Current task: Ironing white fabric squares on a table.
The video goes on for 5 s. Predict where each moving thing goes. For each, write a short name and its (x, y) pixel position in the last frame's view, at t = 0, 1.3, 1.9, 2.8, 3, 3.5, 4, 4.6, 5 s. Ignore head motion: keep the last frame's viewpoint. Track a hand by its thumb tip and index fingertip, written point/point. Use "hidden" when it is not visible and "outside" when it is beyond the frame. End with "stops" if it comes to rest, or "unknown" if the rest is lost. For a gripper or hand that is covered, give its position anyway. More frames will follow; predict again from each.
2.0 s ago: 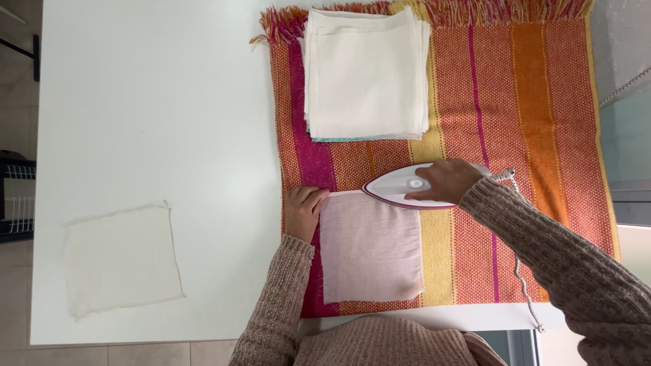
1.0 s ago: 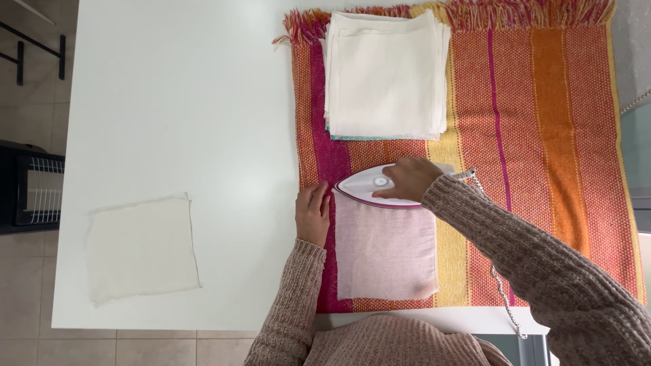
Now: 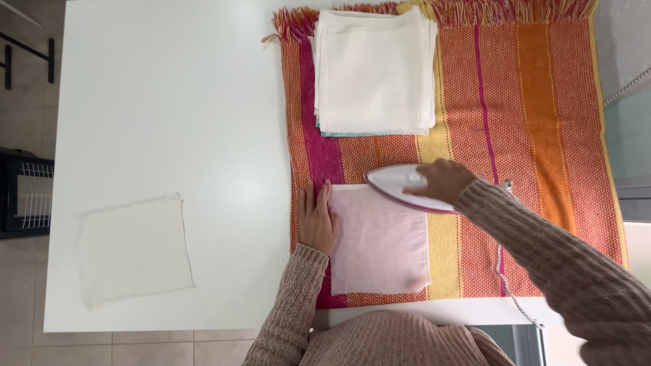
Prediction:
white and magenta steam iron: (422, 189) (482, 198) (498, 203) (498, 203) (498, 203) (498, 203) (490, 208) (488, 306) (468, 301)
left hand: (330, 207)/(326, 185) (333, 214)/(324, 189) (337, 285)/(327, 269) (372, 291)/(374, 280) (409, 298)/(412, 284) (414, 292)/(420, 292) (406, 291)/(421, 289) (406, 290)/(407, 286) (375, 289)/(372, 286)
right hand: (405, 191)/(422, 177) (464, 192)/(484, 182) (426, 299)/(427, 297) (426, 292)/(427, 289) (424, 288)/(425, 284) (424, 285)/(426, 280) (465, 207)/(490, 198) (476, 323)/(487, 302) (455, 318)/(467, 302)

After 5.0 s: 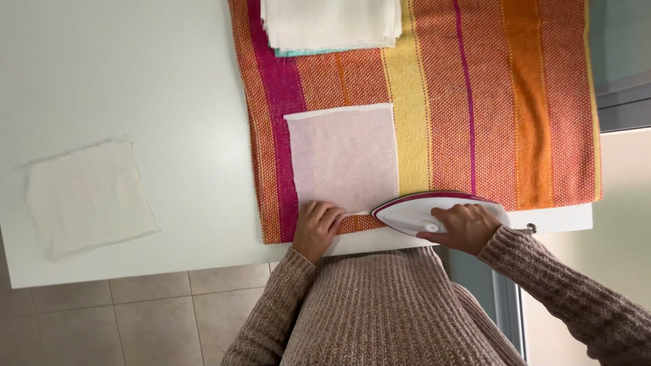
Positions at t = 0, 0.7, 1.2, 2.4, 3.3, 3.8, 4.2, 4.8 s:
white and magenta steam iron: (437, 217) (405, 217) (382, 217) (351, 220) (394, 217) (415, 217) (376, 218) (413, 202)
left hand: (345, 213)/(342, 211) (310, 222)/(307, 220) (309, 221)/(302, 224) (267, 226)/(268, 217) (301, 246)/(307, 225) (299, 246)/(305, 226) (296, 244)/(292, 224) (302, 235)/(298, 217)
right hand: (425, 235)/(439, 219) (389, 236)/(407, 220) (366, 238)/(383, 221) (336, 242)/(356, 221) (383, 233)/(398, 213) (407, 230)/(422, 212) (359, 237)/(374, 215) (397, 208)/(422, 205)

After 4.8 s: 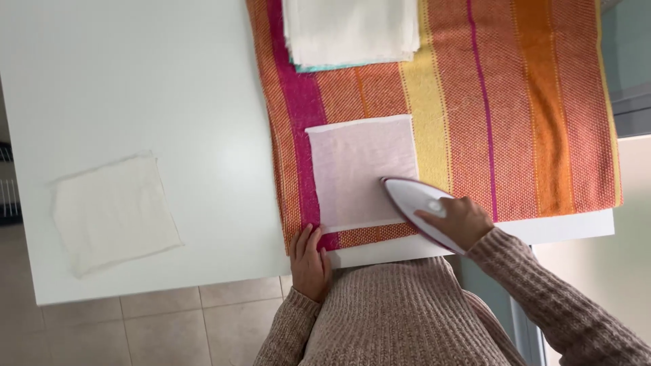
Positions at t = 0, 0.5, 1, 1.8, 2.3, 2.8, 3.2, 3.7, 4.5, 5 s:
white and magenta steam iron: (430, 212) (499, 176) (529, 178) stops
white fabric square with folded hems: (364, 174) (363, 179) (354, 170) (338, 25) outside stops
thin white fabric square: (115, 215) (115, 215) (115, 215) (115, 215) (115, 215) (203, 176) (205, 175) (213, 164) (375, 208) (369, 176)
left hand: (321, 247)/(318, 229) (366, 123)/(363, 101) (389, 122)/(393, 115) outside (175, 94)/(140, 85) (241, 150)/(215, 143) (231, 126)/(231, 120) (197, 137)/(194, 135) (317, 247)/(316, 242) (315, 145)/(318, 137)
right hand: (414, 219)/(438, 215) (487, 156)/(521, 141) (397, 195)/(412, 162) outside unknown

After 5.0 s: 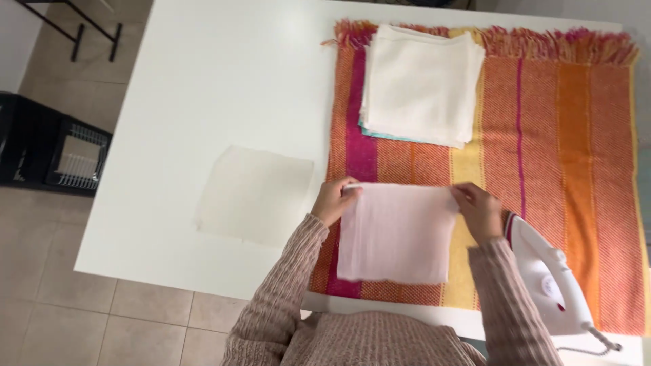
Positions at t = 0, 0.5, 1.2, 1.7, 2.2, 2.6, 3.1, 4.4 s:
thin white fabric square: (397, 233) (399, 221) (396, 246) (395, 243) (400, 211) (400, 211) (420, 204) (420, 212)
left hand: (358, 192)/(363, 186) (359, 183)/(361, 175) (348, 248)/(355, 248) (349, 235)/(354, 235) (356, 167)/(357, 164) (358, 172)/(354, 169) (399, 161)/(397, 160) (433, 238)/(446, 215)
right hand: (452, 193)/(454, 188) (446, 191)/(451, 181) (449, 264)/(445, 256) (454, 244)/(454, 242) (449, 175)/(453, 171) (352, 250)/(358, 236) (379, 244)/(383, 238) (432, 251)/(438, 260)

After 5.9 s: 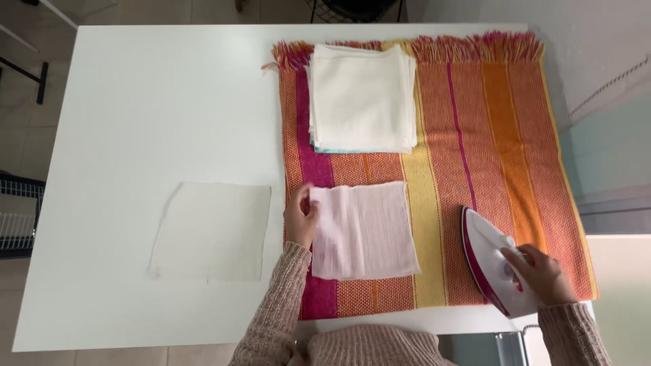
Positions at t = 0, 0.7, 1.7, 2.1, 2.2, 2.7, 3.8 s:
white and magenta steam iron: (500, 264) (392, 197) (353, 201) (339, 196) (339, 195) (332, 201) (379, 206)
left hand: (320, 201)/(313, 187) (311, 213)/(296, 195) (317, 244)/(303, 225) (324, 263)/(306, 238) (324, 270)/(306, 246) (290, 281)/(289, 270) (255, 282)/(245, 267)
right hand: (504, 253)/(510, 259) (378, 192)/(393, 181) (346, 200)/(359, 184) (326, 194)/(341, 180) (325, 192)/(340, 178) (324, 198)/(338, 186) (366, 203)/(383, 191)

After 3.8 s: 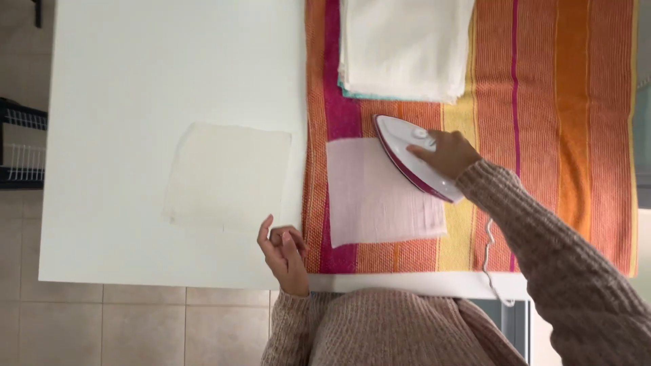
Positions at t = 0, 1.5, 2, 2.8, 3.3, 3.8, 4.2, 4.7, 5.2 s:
white and magenta steam iron: (419, 158) (415, 216) (459, 209) (550, 194) stops
thin white fabric square: (231, 177) (246, 167) (236, 163) (353, 189) (401, 189) (392, 191) (394, 182) (393, 186) (390, 185)
left hand: (282, 232)/(271, 215) (202, 143)/(181, 140) (188, 153)/(184, 139) (330, 217)/(350, 176) (356, 186)/(350, 153) (345, 187)/(333, 156) (348, 213)/(332, 182) (346, 160)/(346, 142) (346, 166)/(343, 145)
right hand: (404, 153)/(422, 141) (416, 217)/(429, 203) unknown

